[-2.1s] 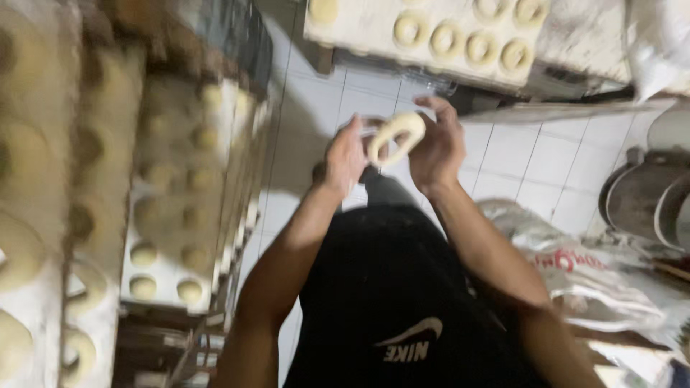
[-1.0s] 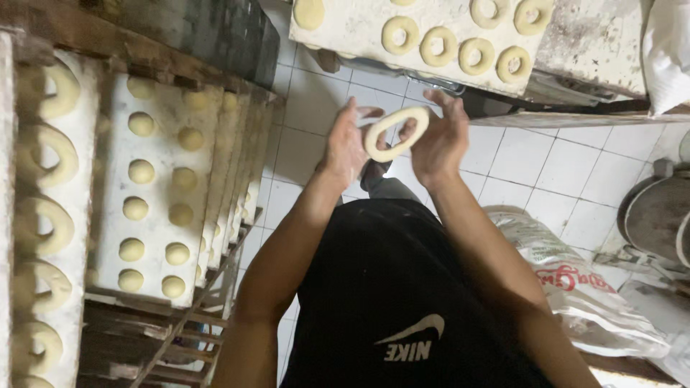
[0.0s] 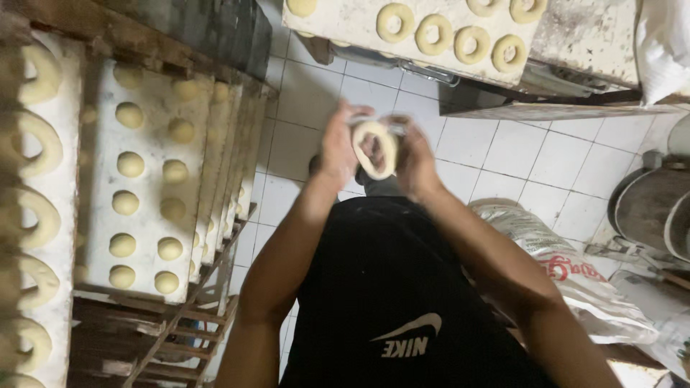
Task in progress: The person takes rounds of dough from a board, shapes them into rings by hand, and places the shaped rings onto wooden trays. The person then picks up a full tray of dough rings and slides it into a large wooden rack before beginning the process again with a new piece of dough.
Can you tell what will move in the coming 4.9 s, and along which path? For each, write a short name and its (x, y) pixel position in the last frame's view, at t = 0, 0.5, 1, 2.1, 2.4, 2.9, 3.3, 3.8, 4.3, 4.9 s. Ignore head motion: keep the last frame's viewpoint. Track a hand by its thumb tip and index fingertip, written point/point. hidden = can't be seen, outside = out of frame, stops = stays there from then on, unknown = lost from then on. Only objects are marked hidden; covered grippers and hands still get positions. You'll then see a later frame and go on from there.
pale dough ring: (374, 150) (369, 158) (369, 160) (406, 146) (432, 131) (430, 115) (417, 109) (432, 93) (451, 101) (443, 101)
left hand: (337, 101)/(369, 112) (334, 110)/(366, 116) (338, 110)/(368, 120) (360, 113)/(385, 118) (380, 109)/(402, 116) (379, 85)/(404, 92) (389, 72)/(408, 83) (387, 57)/(405, 74) (400, 74)/(417, 85) (407, 78)/(421, 83)
right hand: (414, 125)/(390, 121) (404, 140)/(377, 137) (403, 144)/(382, 150) (462, 121)/(437, 112) (501, 97)/(469, 91) (501, 89)/(471, 82) (462, 94)/(444, 86) (506, 80)/(476, 66) (524, 79)/(496, 66) (491, 77)/(466, 69)

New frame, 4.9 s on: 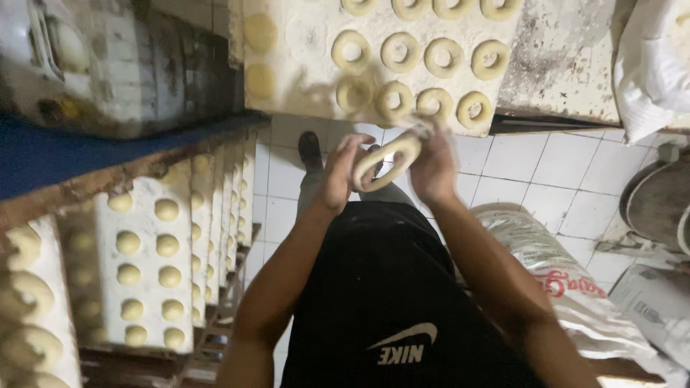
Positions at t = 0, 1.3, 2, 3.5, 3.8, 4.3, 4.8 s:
pale dough ring: (386, 163) (315, 76) (316, 77) (321, 40) stops
pale round piece of dough: (260, 81) (260, 81) (260, 81) (312, 121) (359, 142) (414, 163) (351, 211)
left hand: (347, 140)/(367, 139) (310, 93)/(300, 66) (299, 95)/(298, 73) (314, 125)/(301, 95) (358, 146)/(348, 102) (404, 170)/(411, 140) (342, 199)/(334, 175)
right hand: (437, 129)/(414, 117) (328, 121)/(336, 107) (321, 126)/(323, 104) (326, 129)/(321, 122) (372, 149)/(358, 135) (409, 161)/(416, 152) (362, 215)/(368, 181)

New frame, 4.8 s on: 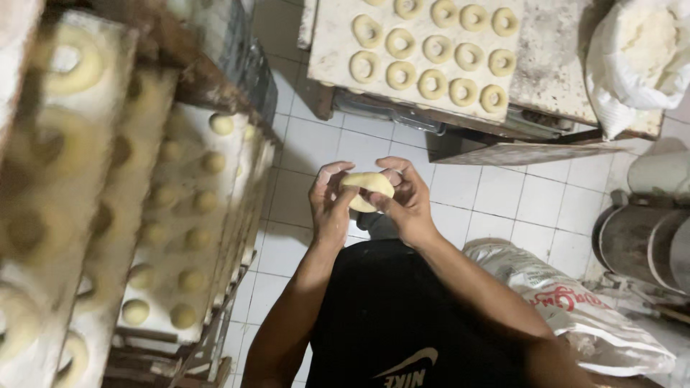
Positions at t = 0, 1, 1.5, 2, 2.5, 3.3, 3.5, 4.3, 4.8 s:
pale round piece of dough: (367, 190) (393, 161) (419, 143) (397, 147) (357, 161) (405, 154) (402, 149) (386, 148) (360, 160)
left hand: (356, 188)/(351, 165) (375, 139)/(387, 137) (391, 135)/(403, 132) (368, 130)/(391, 135) (331, 127)/(363, 133) (377, 114)/(395, 122) (379, 109)/(400, 115) (358, 121)/(375, 125) (340, 126)/(361, 137)
right hand: (376, 194)/(384, 163) (401, 165)/(389, 146) (438, 139)/(427, 132) (449, 135)/(425, 124) (409, 146)/(395, 131) (433, 140)/(413, 134) (448, 137)/(424, 127) (427, 133)/(410, 124) (422, 165)/(405, 140)

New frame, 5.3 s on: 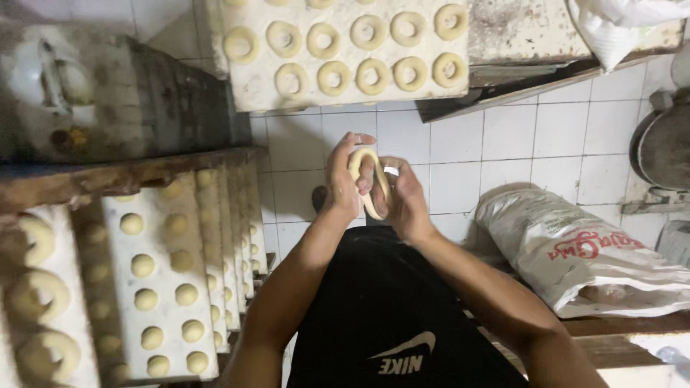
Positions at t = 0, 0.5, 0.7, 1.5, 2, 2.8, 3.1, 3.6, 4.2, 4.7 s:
pale round piece of dough: (369, 182) (412, 169) (405, 170) (380, 182) (391, 174) (380, 159) (363, 138) (350, 131) (321, 120) (292, 100)
left hand: (347, 137)/(370, 142) (369, 128)/(395, 129) (369, 129)/(396, 127) (324, 153)/(351, 135) (335, 161)/(356, 151) (358, 118)/(371, 115) (319, 87)/(338, 89) (306, 85)/(328, 92) (295, 124)/(307, 119) (278, 103)/(275, 94)
right hand: (421, 170)/(401, 152) (449, 153)/(412, 140) (455, 152)/(424, 129) (406, 158)/(378, 153) (442, 143)/(413, 135) (430, 129)/(409, 116) (391, 130)/(371, 127) (368, 118)/(358, 117) (327, 117)/(324, 112) (301, 112)/(304, 109)

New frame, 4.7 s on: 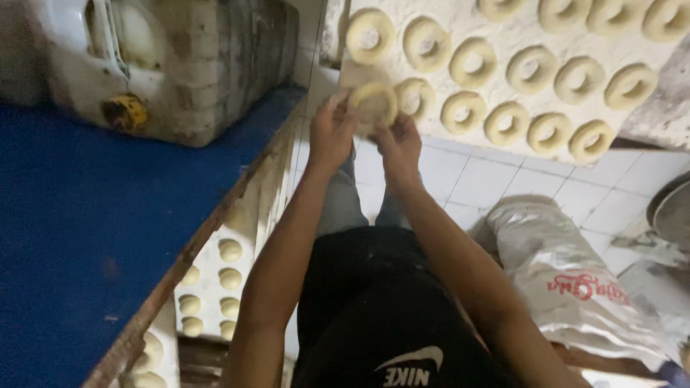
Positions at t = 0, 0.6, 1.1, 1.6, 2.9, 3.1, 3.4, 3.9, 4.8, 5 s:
pale dough ring: (414, 99) (414, 99) (414, 99) (414, 99) (425, 138) (415, 140) (406, 145) (420, 138) (451, 122) (450, 123)
pale round piece of dough: (372, 107) (367, 84) (363, 81) (364, 83) (357, 117) (354, 117) (347, 119) (358, 108) (391, 92) (390, 94)
floured wooden tray of dough rings: (501, 70) (501, 70) (501, 70) (501, 70) (558, 12) (566, 2) outside outside outside outside
left hand: (355, 111)/(354, 93) (358, 91)/(348, 70) (353, 87)/(344, 65) (342, 76)/(341, 62) (316, 71)/(328, 78) (324, 68)/(333, 80) (319, 72)/(327, 80) (340, 56)/(352, 45) (392, 43)/(390, 26) (393, 48)/(387, 30)
right hand: (377, 128)/(380, 120) (354, 121)/(358, 100) (356, 125)/(366, 97) (400, 131)/(411, 111) (674, 146)/(645, 150) (680, 142)/(645, 145) (673, 146)/(643, 134) outside/(670, 139) outside outside

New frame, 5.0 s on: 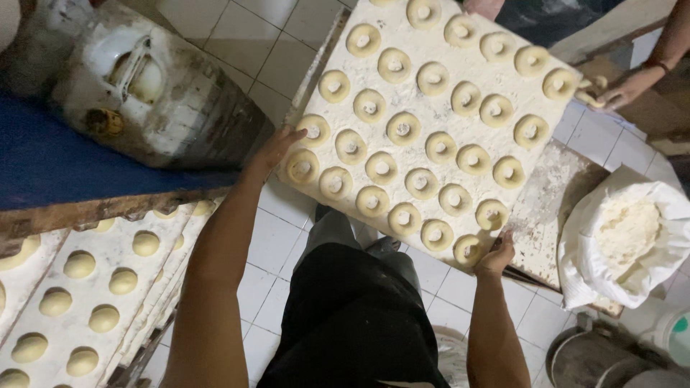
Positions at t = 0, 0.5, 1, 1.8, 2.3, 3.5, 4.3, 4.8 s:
pale dough ring: (335, 182) (332, 183) (343, 161) (337, 143) (355, 139) (313, 160) (320, 209) (392, 350)
pale round piece of dough: (302, 168) (297, 165) (304, 140) (298, 120) (316, 113) (265, 132) (259, 192) (349, 358)
floured wooden tray of dough rings: (425, 123) (422, 125) (426, 127) (432, 122) (456, 113) (412, 148) (428, 184) (451, 244)
left hand: (305, 131)/(305, 127) (279, 124)/(303, 126) (276, 92)/(305, 94) (290, 131)/(318, 121) (308, 126)/(336, 123) (208, 75)/(260, 76) (219, 175)/(256, 139) (320, 338)/(330, 313)
right hand: (515, 232)/(496, 224) (521, 230)/(505, 231) (547, 233)/(513, 221) (536, 217)/(516, 217) (545, 216)/(523, 206) (535, 251)/(517, 234) (638, 258)/(594, 239) (583, 277)/(572, 268)

